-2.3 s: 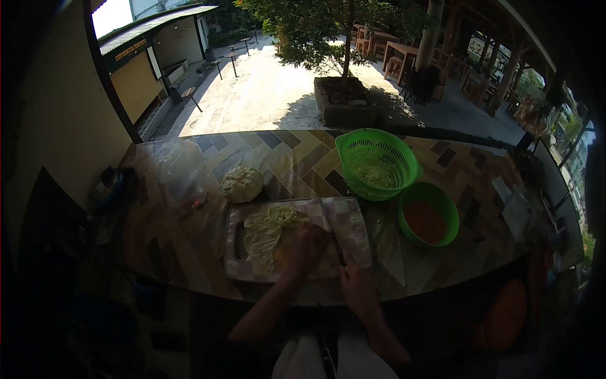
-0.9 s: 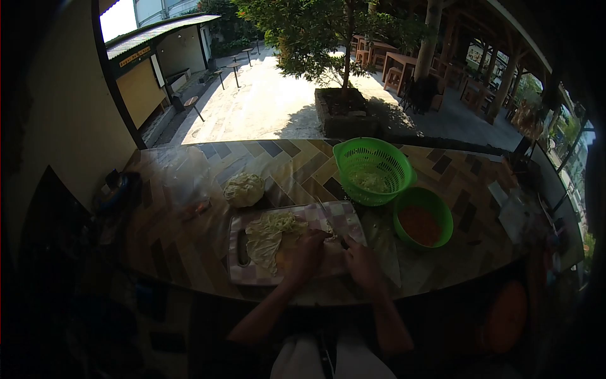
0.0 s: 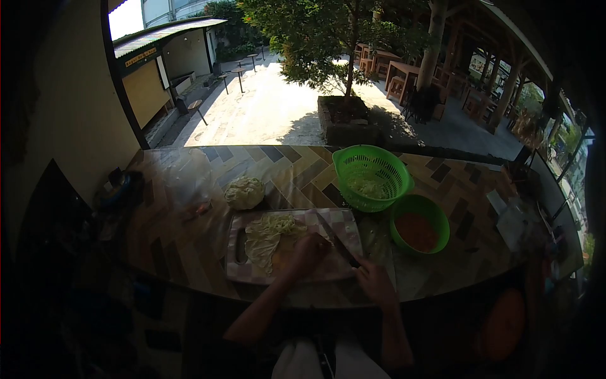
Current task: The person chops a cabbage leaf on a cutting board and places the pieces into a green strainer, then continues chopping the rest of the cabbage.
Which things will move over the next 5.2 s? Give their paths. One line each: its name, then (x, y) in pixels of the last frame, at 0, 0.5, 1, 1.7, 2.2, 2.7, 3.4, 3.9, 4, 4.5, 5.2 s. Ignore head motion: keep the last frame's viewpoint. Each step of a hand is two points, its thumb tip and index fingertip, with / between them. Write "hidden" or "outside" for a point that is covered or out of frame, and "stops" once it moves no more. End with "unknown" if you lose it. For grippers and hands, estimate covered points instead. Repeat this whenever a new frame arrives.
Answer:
right hand: (354, 270)/(356, 256) (354, 277)/(356, 263) (344, 283)/(346, 267) (352, 271)/(353, 257) (343, 272)/(345, 257) (344, 276)/(346, 261) (338, 270)/(341, 253) (351, 261)/(353, 246) (351, 264)/(353, 249) (346, 270)/(351, 254) (347, 265)/(349, 250)

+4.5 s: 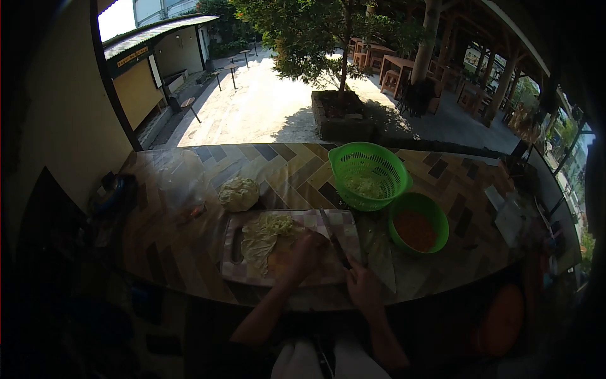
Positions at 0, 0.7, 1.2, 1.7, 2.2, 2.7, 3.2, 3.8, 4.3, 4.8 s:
right hand: (345, 272)/(349, 256) (346, 267)/(348, 252) (342, 259)/(344, 245) (342, 262)/(344, 247) (341, 274)/(344, 257) (349, 274)/(351, 259) (349, 269)/(352, 253) (347, 266)/(351, 253) (347, 272)/(352, 257) (345, 275)/(350, 260)

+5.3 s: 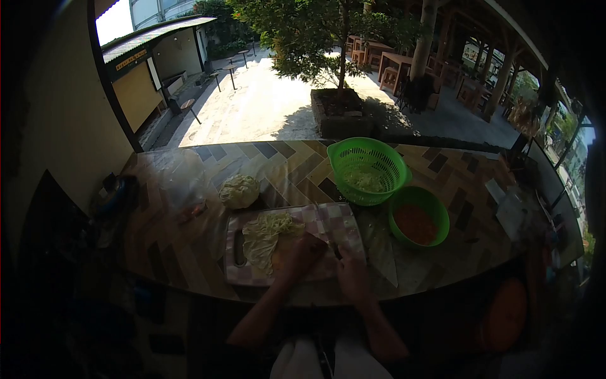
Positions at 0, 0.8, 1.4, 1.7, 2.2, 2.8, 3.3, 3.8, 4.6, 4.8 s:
kitchen knife with black handle: (330, 237) (333, 239) (330, 237) (331, 242) (335, 238) (335, 235) (328, 232) (339, 238) (354, 236) (355, 236)
left hand: (324, 249)/(322, 244) (322, 248)/(318, 243) (323, 247)/(322, 243) (328, 249)/(329, 244) (327, 247)/(328, 243) (325, 248)/(325, 243) (325, 248)/(321, 242) (319, 248)/(320, 241) (320, 266)/(319, 252) (324, 270)/(321, 255)
right hand: (336, 261)/(341, 247) (342, 261)/(345, 254) (340, 260)/(342, 249) (343, 273)/(345, 259) (348, 263)/(348, 250) (344, 258)/(346, 247) (335, 256)/(338, 245) (352, 264)/(360, 257) (368, 260)/(373, 253) (369, 258)/(375, 250)

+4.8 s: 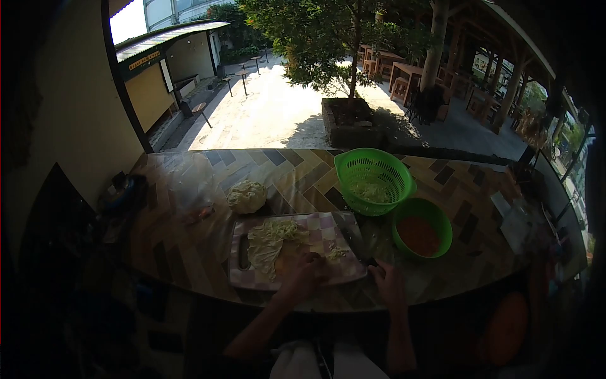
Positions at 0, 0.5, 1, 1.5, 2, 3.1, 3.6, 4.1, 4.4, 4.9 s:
kitchen knife with black handle: (358, 245) (357, 252) (353, 256) (352, 254) (351, 255) (400, 192) (395, 188) (396, 183) (397, 186) (396, 190)
small bunch of chopped cabbage: (334, 253) (334, 253) (334, 253) (334, 253) (331, 257) (375, 176) hidden hidden hidden hidden
left hand: (325, 277)/(323, 262) (316, 270)/(317, 258) (305, 279)/(305, 274) (318, 276)/(317, 261) (321, 261)/(326, 252) (377, 174)/(381, 168) (371, 172)/(369, 165) (378, 182)/(380, 177) (385, 188)/(390, 183) (374, 186)/(376, 181)
right hand: (370, 267)/(377, 260) (374, 278)/(382, 269) (383, 271)/(383, 265) (381, 269)/(383, 262) (378, 271)/(381, 266) (420, 210)/(421, 209) (412, 204)/(417, 201) (412, 202)/(416, 201) (412, 205)/(416, 205) (412, 213)/(418, 210)

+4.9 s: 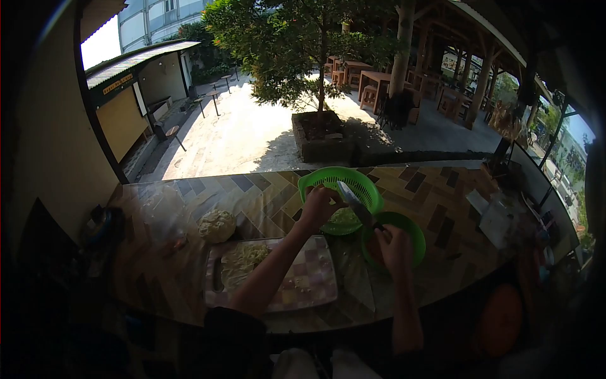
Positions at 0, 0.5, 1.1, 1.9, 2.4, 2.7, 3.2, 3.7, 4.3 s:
kitchen knife with black handle: (360, 208) (348, 265) (341, 279) (313, 288) (322, 282) (316, 284) (313, 293) (341, 243) (354, 204)
left hand: (338, 205)/(340, 201) (287, 248)/(288, 241) (278, 286)/(278, 275) (287, 298)/(290, 292) (291, 295)/(294, 284) (292, 296)/(297, 289) (294, 292)/(298, 286) (327, 237)/(328, 233) (337, 200)/(337, 194)
right hand: (378, 230)/(385, 226) (367, 285)/(375, 278) (366, 300)/(375, 290) (341, 307)/(350, 298) (342, 305)/(352, 299) (339, 307)/(347, 300) (333, 308)/(335, 305) (364, 268)/(364, 267) (369, 227)/(377, 223)

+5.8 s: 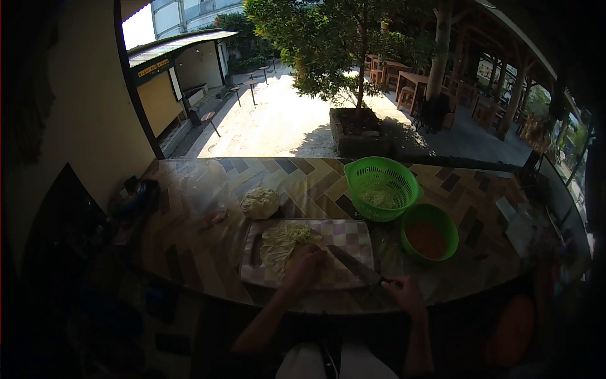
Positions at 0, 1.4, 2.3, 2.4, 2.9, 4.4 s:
kitchen knife with black handle: (357, 267) (369, 252) (395, 189) (395, 187) (385, 191) (352, 232)
left hand: (319, 265)/(325, 254) (353, 249)/(354, 243) (377, 185)/(381, 182) (377, 183)/(382, 179) (346, 200)/(349, 193) (298, 220)/(297, 215)
right hand: (383, 285)/(389, 279) (391, 269)/(391, 270) (409, 210)/(414, 208) (409, 211)/(414, 209) (389, 235)/(399, 226) (362, 263)/(370, 255)

